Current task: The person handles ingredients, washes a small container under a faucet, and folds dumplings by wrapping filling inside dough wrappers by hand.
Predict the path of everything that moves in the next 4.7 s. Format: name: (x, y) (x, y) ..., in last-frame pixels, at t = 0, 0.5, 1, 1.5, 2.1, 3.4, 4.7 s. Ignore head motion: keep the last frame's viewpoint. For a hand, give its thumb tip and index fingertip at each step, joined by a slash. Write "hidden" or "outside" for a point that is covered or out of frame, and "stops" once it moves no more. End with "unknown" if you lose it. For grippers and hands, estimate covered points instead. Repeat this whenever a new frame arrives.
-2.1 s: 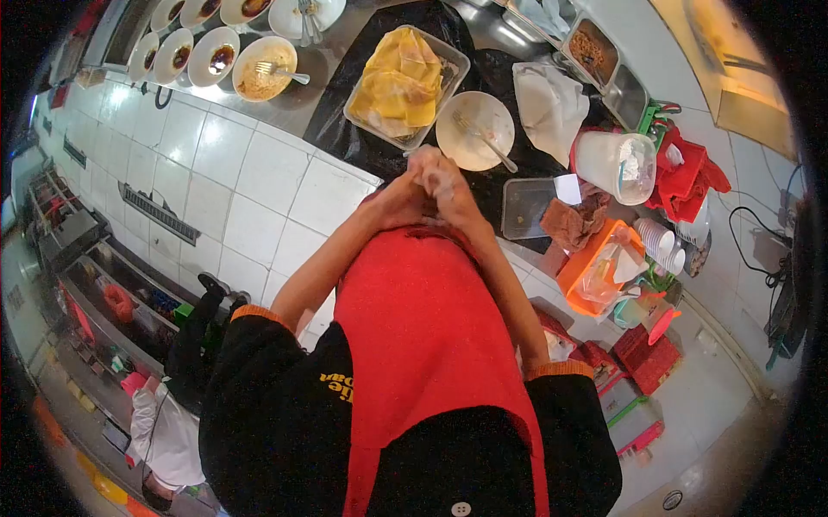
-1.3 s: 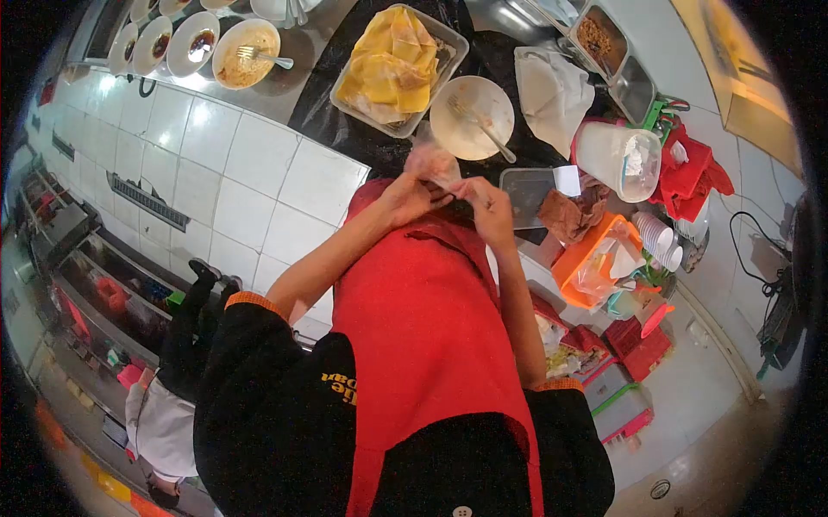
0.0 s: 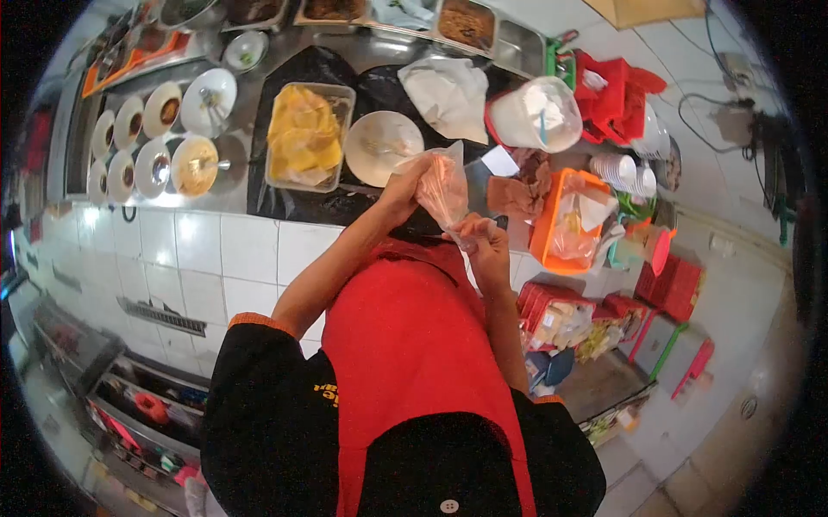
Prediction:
clear plastic bag of pink minced meat: (442, 189) (494, 213) (494, 211) (494, 208) (493, 200) (484, 201) (486, 211)
left hand: (426, 153)/(443, 159) (497, 209)/(503, 212) (493, 195)/(500, 198) (486, 201)/(500, 209) (495, 197)/(507, 198) (492, 204)/(502, 197) (486, 205)/(488, 197)
right hand: (483, 221)/(461, 235) (518, 247)/(504, 259) (511, 246)/(497, 258) (519, 214)/(507, 219) (536, 224)/(533, 215) (506, 223)/(502, 213) (494, 200)/(492, 196)

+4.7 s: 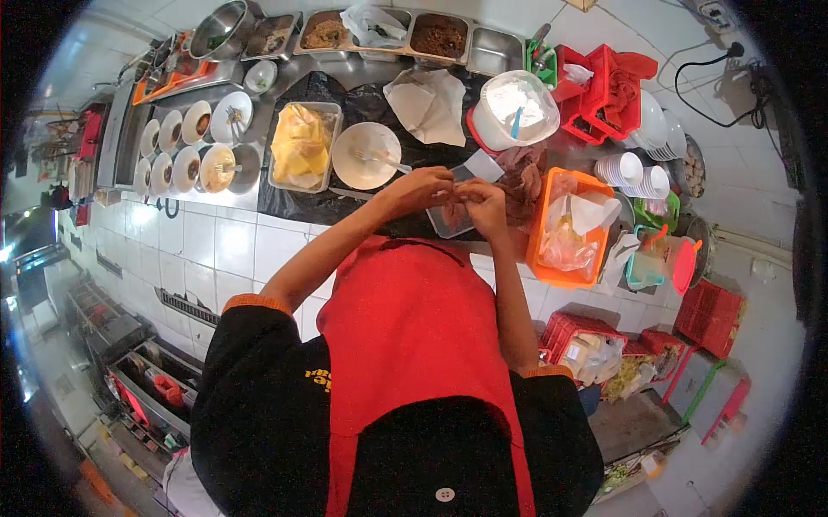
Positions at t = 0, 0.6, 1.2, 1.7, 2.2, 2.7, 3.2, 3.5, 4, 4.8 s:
clear plastic bag of pink minced meat: (449, 207) (446, 202) (442, 208) (453, 202) (444, 206) (439, 206) (454, 215) (485, 209) (498, 203) (501, 199)
left hand: (448, 200)/(450, 193) (442, 202)/(445, 195) (439, 199)/(446, 189) (439, 198)/(437, 193) (440, 199)/(436, 192) (447, 207)/(446, 193) (464, 202)/(467, 198) (489, 192)/(492, 193) (465, 190)/(470, 173) (352, 226)/(352, 221)
right hand: (459, 197)/(456, 192) (450, 183)/(453, 184) (446, 194)/(444, 188) (442, 193)/(451, 184) (443, 193)/(454, 197) (448, 200)/(446, 190) (467, 208)/(468, 199) (499, 202)/(502, 192) (495, 211)/(502, 194) (436, 192)/(441, 182)

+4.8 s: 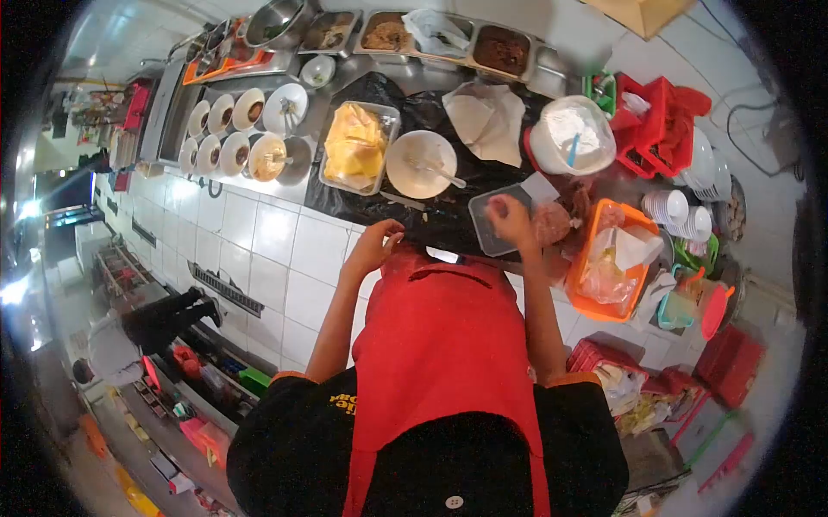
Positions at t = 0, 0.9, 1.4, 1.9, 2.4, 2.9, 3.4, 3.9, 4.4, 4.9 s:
clear rectangular plastic tray: (360, 147) (361, 148) (358, 145) (347, 134) (343, 135) (343, 134) (346, 137) stops
white bowl with filling residue: (420, 164) (420, 164) (422, 164) (425, 164) (447, 154) stops
metal fork: (440, 173) (440, 173) (441, 173) (444, 170) (466, 170) stops
bunch of yellow dumpling wrappers: (354, 142) (354, 142) (354, 142) (354, 142) (354, 142) (354, 142) (342, 131) (344, 135) (332, 130) (464, 96)
left hand: (401, 235)/(401, 230) (328, 178)/(332, 178) (322, 169)/(335, 178) (318, 166)/(328, 169) (305, 149)/(299, 146) (309, 145)/(305, 142) (305, 163)/(307, 147) stops
right hand: (488, 210)/(493, 200) (388, 233)/(398, 233) (434, 196)/(436, 197) (437, 190)/(433, 193) (436, 183)/(433, 198) (359, 150)/(367, 153) (329, 122)/(354, 104) (332, 130)/(352, 110) (322, 133)/(335, 107) (450, 91)/(462, 82)

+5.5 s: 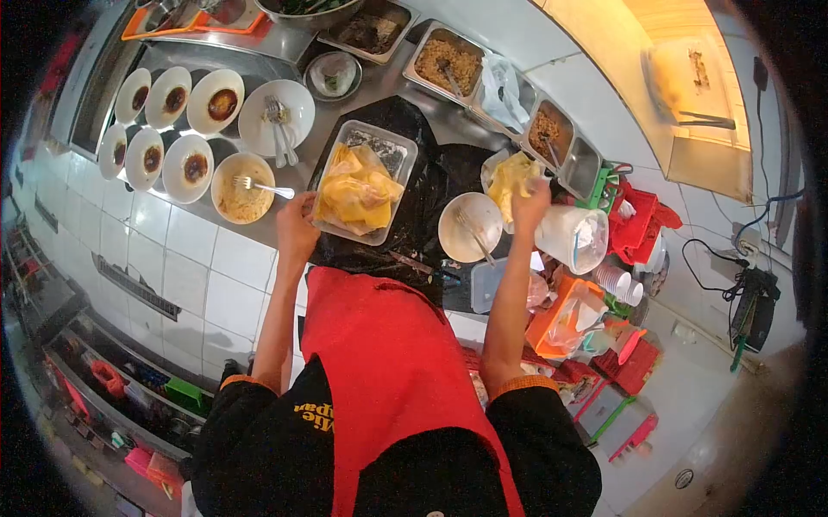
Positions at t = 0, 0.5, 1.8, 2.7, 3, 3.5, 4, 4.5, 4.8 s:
bunch of yellow dumpling wrappers: (514, 181) (522, 184) (453, 163) (453, 163) (453, 163) hidden hidden hidden hidden
bunch of yellow dumpling wrappers: (360, 193) (360, 193) (345, 195) (347, 191) (355, 194) (454, 162) stops
left hand: (316, 219)/(317, 194) (319, 216)/(314, 194) (318, 215)/(317, 196) (325, 211)/(319, 197) (324, 220)/(323, 200) (327, 216)/(324, 198) (328, 213)/(321, 199) (330, 210)/(320, 190) (349, 199)/(348, 186)
right hand: (516, 184)/(536, 182) (485, 178)/(494, 169) (348, 206)/(352, 171) (347, 208)/(351, 166) (360, 205)/(364, 183) (465, 163)/(467, 152) (359, 187)/(364, 156) (355, 198)/(364, 174) (363, 201)/(371, 175)

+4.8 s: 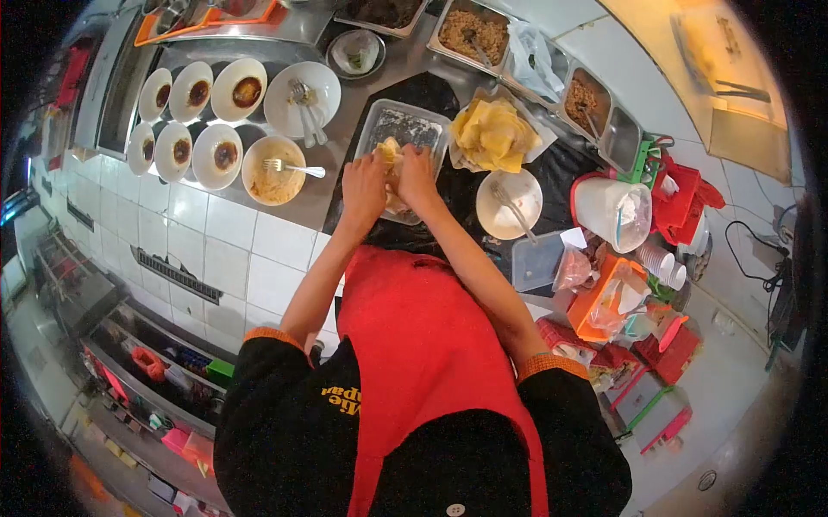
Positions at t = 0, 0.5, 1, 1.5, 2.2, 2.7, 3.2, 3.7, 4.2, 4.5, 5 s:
bunch of yellow dumpling wrappers: (389, 165) (399, 170) (501, 125) (475, 133) (470, 133) (494, 130) stops
folded yellow dumpling wrapper: hidden hidden (379, 143) (379, 143) (379, 143) (379, 143) (380, 139) (413, 145) (502, 128) hidden hidden
folded yellow dumpling wrapper: hidden hidden (392, 199) (392, 199) (392, 199) (392, 199) (383, 207) (457, 171) (526, 130) hidden hidden
folded yellow dumpling wrapper: hidden hidden hidden hidden hidden hidden hidden (403, 195) (403, 195) (403, 195) (431, 193)
left hand: (382, 174)/(380, 162) (378, 173)/(369, 165) (506, 135)/(501, 122) (408, 160)/(404, 147) (442, 149)/(434, 137) (460, 153)/(453, 131) (388, 145)/(374, 132) (413, 146)/(411, 129) (493, 138)/(499, 121) (396, 175)/(405, 159) (422, 178)/(423, 172)
right hand: (397, 176)/(403, 150) (406, 182)/(418, 158) (524, 132)/(531, 112) (455, 159)/(467, 146) (466, 148)/(472, 139) (533, 163)/(542, 154) (398, 194)/(396, 185) (482, 177)/(486, 163) (502, 202)/(505, 193) (472, 248)/(473, 241) (494, 256)/(492, 247)

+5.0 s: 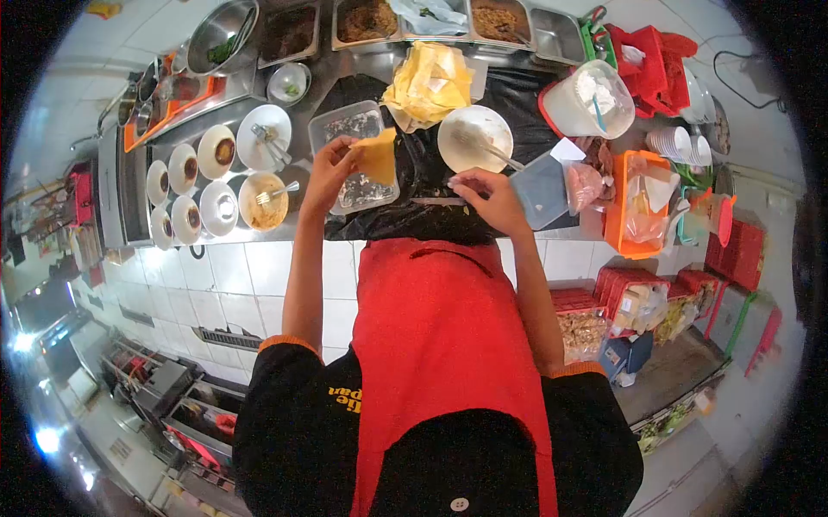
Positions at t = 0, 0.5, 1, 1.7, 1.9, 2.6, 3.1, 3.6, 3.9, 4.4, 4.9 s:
folded yellow dumpling wrapper: (375, 156) (419, 101) hidden hidden hidden hidden hidden hidden hidden hidden hidden
small white bowl: hidden hidden (715, 157) (679, 139) (688, 139) (284, 371) (178, 368) (102, 244) (87, 182) (80, 153) (80, 151)
left hand: (360, 148)/(363, 144) (413, 115)/(398, 107) (493, 173)/(487, 168) (458, 256)/(454, 251) (406, 299)/(404, 294) (273, 364)/(277, 342) (169, 382)/(170, 355) (96, 249)/(101, 232) (81, 185)/(86, 172) (75, 156)/(80, 142) (75, 153)/(79, 140)
right hand: (460, 188)/(457, 181) (549, 217)/(547, 206) (708, 168)/(716, 163) (669, 146)/(677, 118) (678, 141)/(689, 118) (292, 393)/(257, 383) (171, 299)/(162, 286) (92, 177)/(100, 172) (96, 133)/(108, 131) (107, 113)/(113, 118) (102, 115)/(106, 120)

